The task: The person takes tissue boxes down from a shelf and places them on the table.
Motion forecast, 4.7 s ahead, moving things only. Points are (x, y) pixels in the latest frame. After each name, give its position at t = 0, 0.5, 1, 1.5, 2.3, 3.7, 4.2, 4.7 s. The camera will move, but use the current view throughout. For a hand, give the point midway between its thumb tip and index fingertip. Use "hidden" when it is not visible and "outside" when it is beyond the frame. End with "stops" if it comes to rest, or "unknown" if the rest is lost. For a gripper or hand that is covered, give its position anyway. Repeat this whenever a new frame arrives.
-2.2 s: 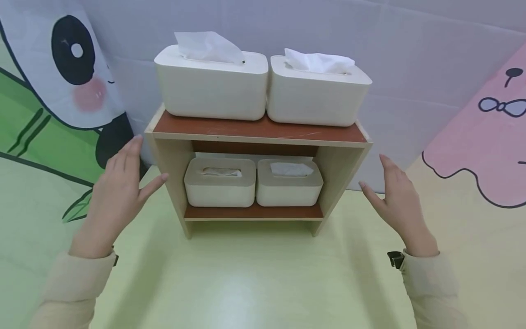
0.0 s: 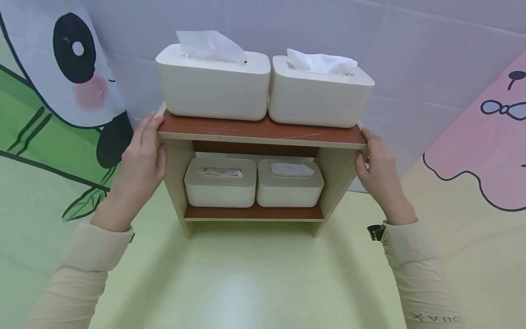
right hand: (353, 140) (353, 140) (351, 140) (350, 141) (350, 142) (351, 136) (360, 107) (349, 78)

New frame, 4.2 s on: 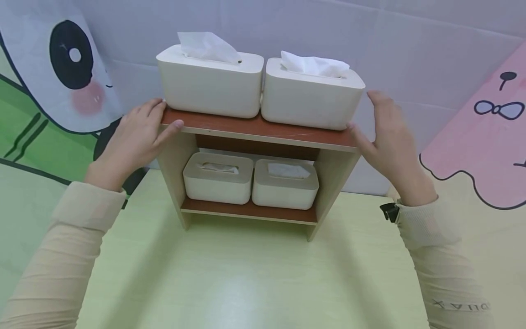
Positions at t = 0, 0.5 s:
right hand: (351, 109) (341, 80)

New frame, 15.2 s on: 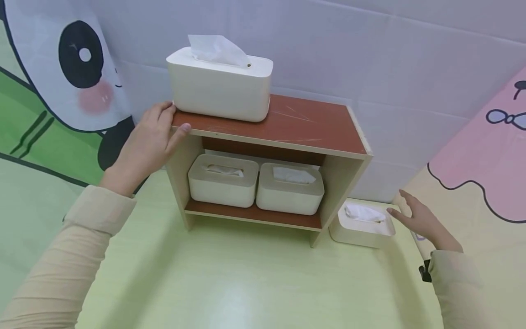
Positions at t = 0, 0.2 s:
right hand: (386, 199) (389, 188)

